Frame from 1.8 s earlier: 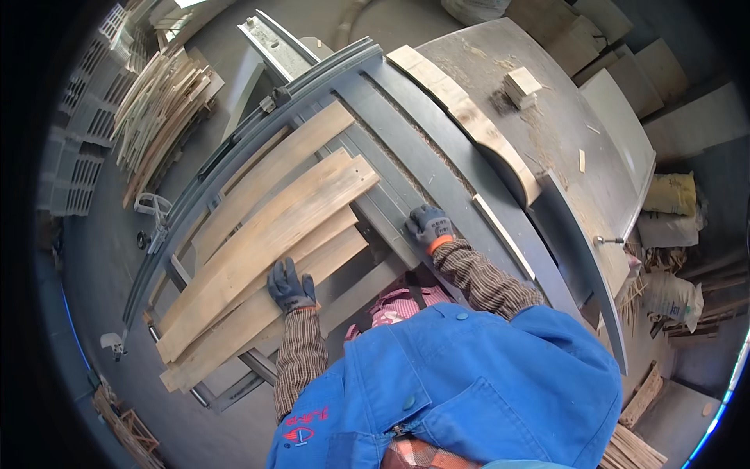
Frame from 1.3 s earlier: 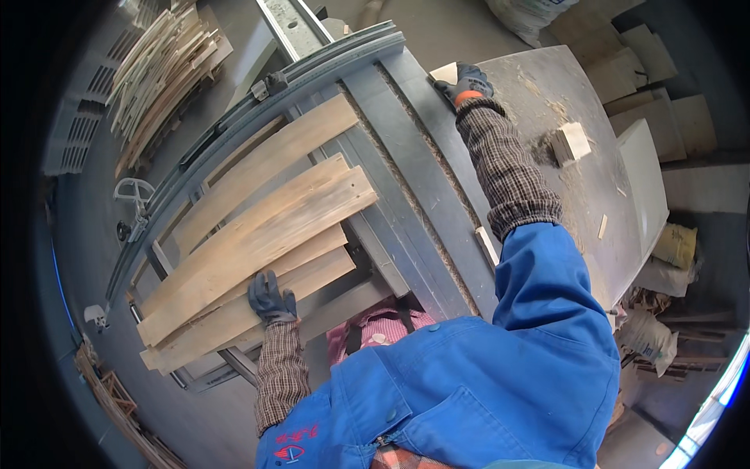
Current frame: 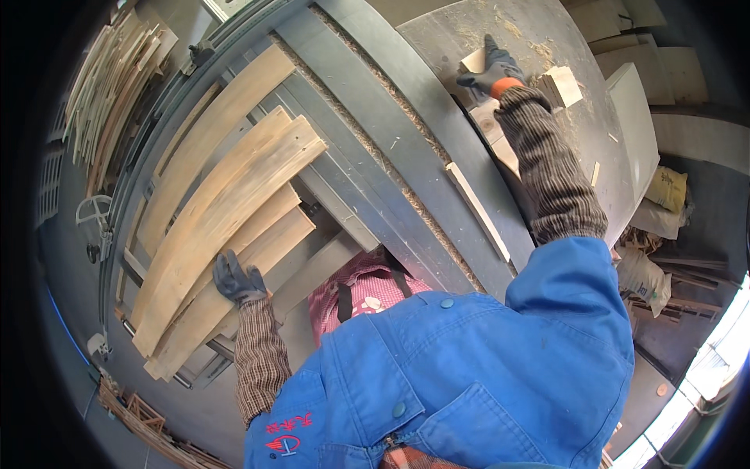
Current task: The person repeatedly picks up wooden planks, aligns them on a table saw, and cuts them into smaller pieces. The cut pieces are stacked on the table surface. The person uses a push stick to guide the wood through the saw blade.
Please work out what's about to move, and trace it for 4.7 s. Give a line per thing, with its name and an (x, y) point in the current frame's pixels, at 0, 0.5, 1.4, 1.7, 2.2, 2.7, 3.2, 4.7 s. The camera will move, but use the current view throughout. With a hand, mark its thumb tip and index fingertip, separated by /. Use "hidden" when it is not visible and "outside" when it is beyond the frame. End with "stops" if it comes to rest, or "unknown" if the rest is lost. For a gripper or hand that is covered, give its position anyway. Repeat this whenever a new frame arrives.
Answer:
stack of cut wood pieces: (476, 62) (496, 88) (559, 76) (563, 78) (569, 82) (562, 92) stops
stack of cut wood pieces: (498, 138) (498, 138) (498, 138) (498, 138) (498, 138) (541, 161) (521, 138) (449, 29)
right hand: (461, 81)/(491, 40) (484, 105)/(504, 62) (538, 86)/(565, 62) (542, 90)/(573, 68) (553, 88)/(576, 73) (564, 196)/(562, 185) (550, 178)/(547, 173) (440, 59)/(458, 28)

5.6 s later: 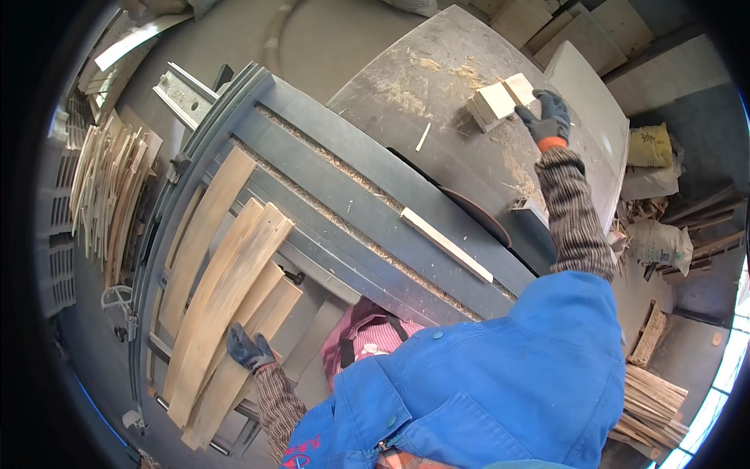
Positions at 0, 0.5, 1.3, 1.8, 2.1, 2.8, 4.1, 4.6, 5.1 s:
wooden push stick: (448, 244) (448, 244) (448, 244) (448, 244) (448, 244) (448, 244) (476, 286) (480, 279) (455, 164)
wooden plank: (199, 232) (199, 232) (199, 232) (199, 232) (199, 232) (199, 232) (243, 253) (252, 240) (270, 203)
stack of cut wood pieces: (521, 90) (518, 236) stops
grey metal sliding saw table: (322, 234) (332, 227) (323, 233) (333, 231) (319, 224) (340, 218) (367, 253) stops
left hand: (253, 338)/(235, 327) (295, 423)/(274, 437) (299, 431)/(281, 442) (298, 427)/(280, 437) (295, 430)/(277, 439) (300, 427)/(284, 441) (227, 329)/(199, 312) (239, 298)/(219, 268) (263, 248)/(252, 218)
right hand: (516, 108)/(535, 92) (445, 311)/(448, 307) (436, 322)/(441, 312) (446, 332)/(452, 322) (444, 332)/(449, 323) (457, 332)/(461, 323) (494, 321)/(501, 311) (498, 312)/(504, 300) (471, 200)/(474, 182)

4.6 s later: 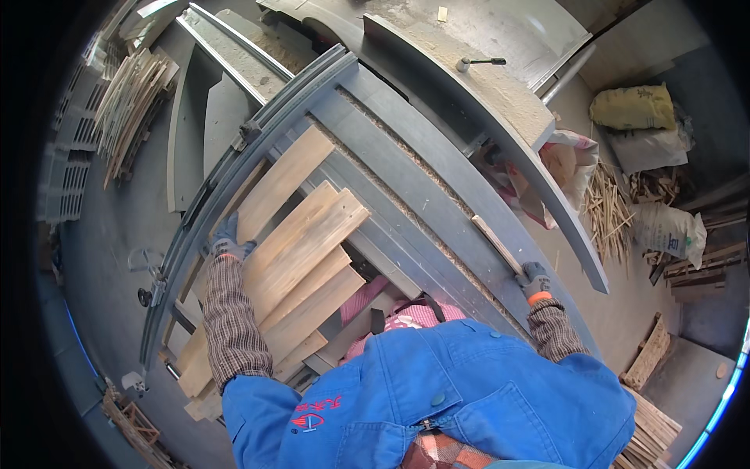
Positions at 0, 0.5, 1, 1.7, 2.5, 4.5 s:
wooden push stick: (499, 245) (485, 120) (518, 172) (427, 97) (412, 100) (420, 124)
wooden plank: (267, 196) (295, 151) (311, 121) (318, 112) (316, 121) (304, 123)
grey metal sliding saw table: (387, 217) (387, 217) (387, 217) (378, 205) (382, 209) (369, 213)
left hand: (252, 244)/(233, 213) (284, 189)/(276, 158) (320, 138)/(312, 115) (329, 125)/(324, 103) (327, 137)/(320, 115) (325, 125)/(321, 104)
right hand: (516, 278)/(523, 267) (499, 157)/(503, 140) (531, 229)/(537, 207) (442, 133)/(445, 118) (430, 126)/(431, 114) (446, 172)/(450, 154)

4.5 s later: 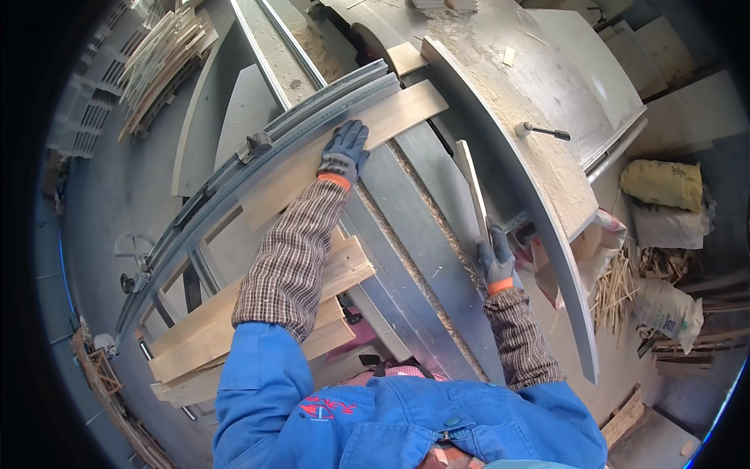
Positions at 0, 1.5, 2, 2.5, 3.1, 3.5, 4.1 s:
wooden push stick: (473, 193) (460, 151) (484, 194) (485, 196) (488, 189) (464, 192) (472, 184)
wooden plank: (340, 141) (324, 149) (324, 144) (333, 144) (345, 138) (330, 147) (359, 130)
left hand: (363, 152)/(365, 128) (372, 142)/(372, 120) (366, 147)/(362, 121) (336, 168)/(331, 140) (353, 158)/(352, 135) (337, 174)/(333, 139) (380, 142)/(389, 127)
right hand: (481, 243)/(490, 223) (468, 193)/(475, 172) (475, 249)/(493, 229) (478, 250)/(495, 229) (488, 245)/(501, 223) (469, 250)/(482, 226) (474, 242)/(487, 220)

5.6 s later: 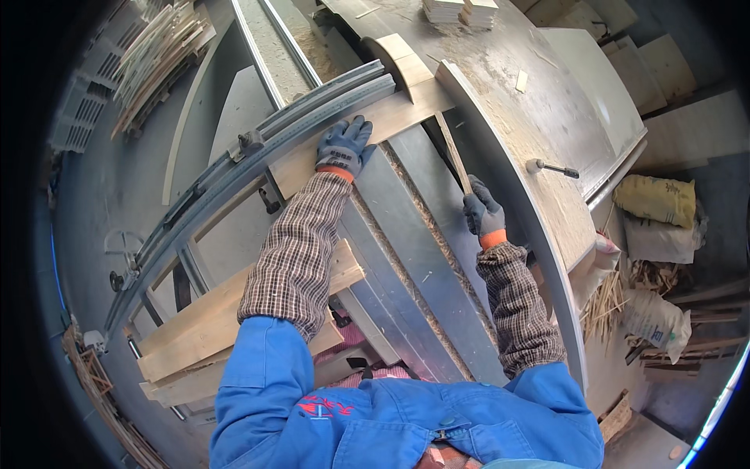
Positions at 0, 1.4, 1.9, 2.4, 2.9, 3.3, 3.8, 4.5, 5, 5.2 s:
wooden push stick: (455, 158) (455, 182) (455, 184) (459, 180) (487, 164) (543, 283) (472, 223) (461, 175) (468, 151) (466, 150)
wooden plank: (352, 136) (338, 135) (337, 138) (339, 133) (347, 130) (338, 140) (345, 142) (390, 134) (390, 116) (387, 116)
grey metal sliding saw table: (375, 246) (369, 237) (368, 237) (370, 235) (373, 232) (372, 238) (380, 242) (384, 239) (382, 231) (380, 232)
left hand: (369, 146)/(366, 124) (365, 144)/(361, 121) (363, 147)/(360, 124) (366, 142)/(363, 118) (367, 141)/(365, 115) (312, 185)/(300, 156) (319, 184)/(314, 161) (361, 183)/(355, 156) (360, 154)/(355, 134) (358, 154)/(351, 135)
right hand: (466, 197)/(468, 182) (463, 230)/(467, 213) (461, 231)/(468, 212) (463, 232)/(467, 216) (500, 208)/(504, 189) (548, 328)/(555, 310) (488, 279)/(492, 258) (472, 220)/(478, 201) (480, 189)/(482, 172) (479, 189)/(482, 172)

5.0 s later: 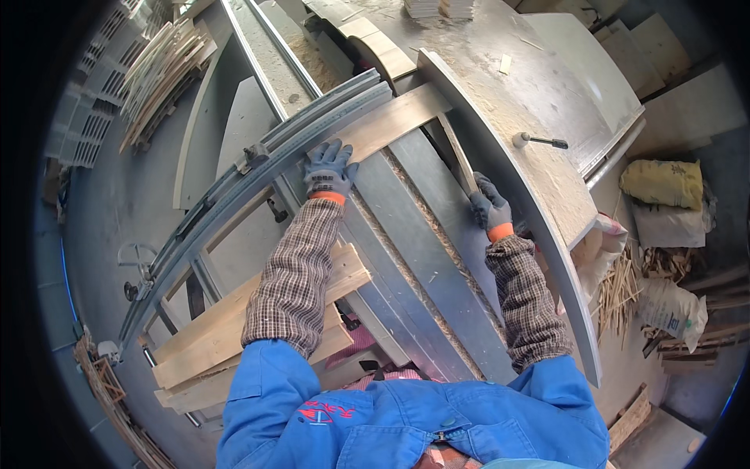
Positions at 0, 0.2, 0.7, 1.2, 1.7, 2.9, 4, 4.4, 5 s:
wooden push stick: (458, 156) (456, 155) (453, 158) (449, 152) (474, 199) (456, 159) (449, 153) (457, 176) (448, 211)
wooden plank: (379, 127) (376, 127) (367, 134) (357, 141) (355, 144) (388, 124) (367, 126) (362, 128) (385, 154)
grey metal sliding saw table: (377, 240) (376, 241) (376, 246) (373, 247) (371, 246) (370, 247) (366, 249) stops
left hand: (352, 167)/(346, 147) (349, 167)/(342, 149) (348, 171)/(341, 153) (344, 172)/(339, 154) (331, 182)/(334, 166) (373, 156)/(370, 138) (366, 149)/(361, 134) (356, 155)/(357, 141) (374, 186)/(374, 161)
right hand: (471, 193)/(474, 176) (471, 194)/(474, 176) (467, 197)/(470, 180) (460, 193)/(465, 175) (482, 249)/(487, 231) (468, 200)/(470, 185) (460, 194)/(466, 176) (466, 220)/(471, 203) (464, 264)/(469, 243)

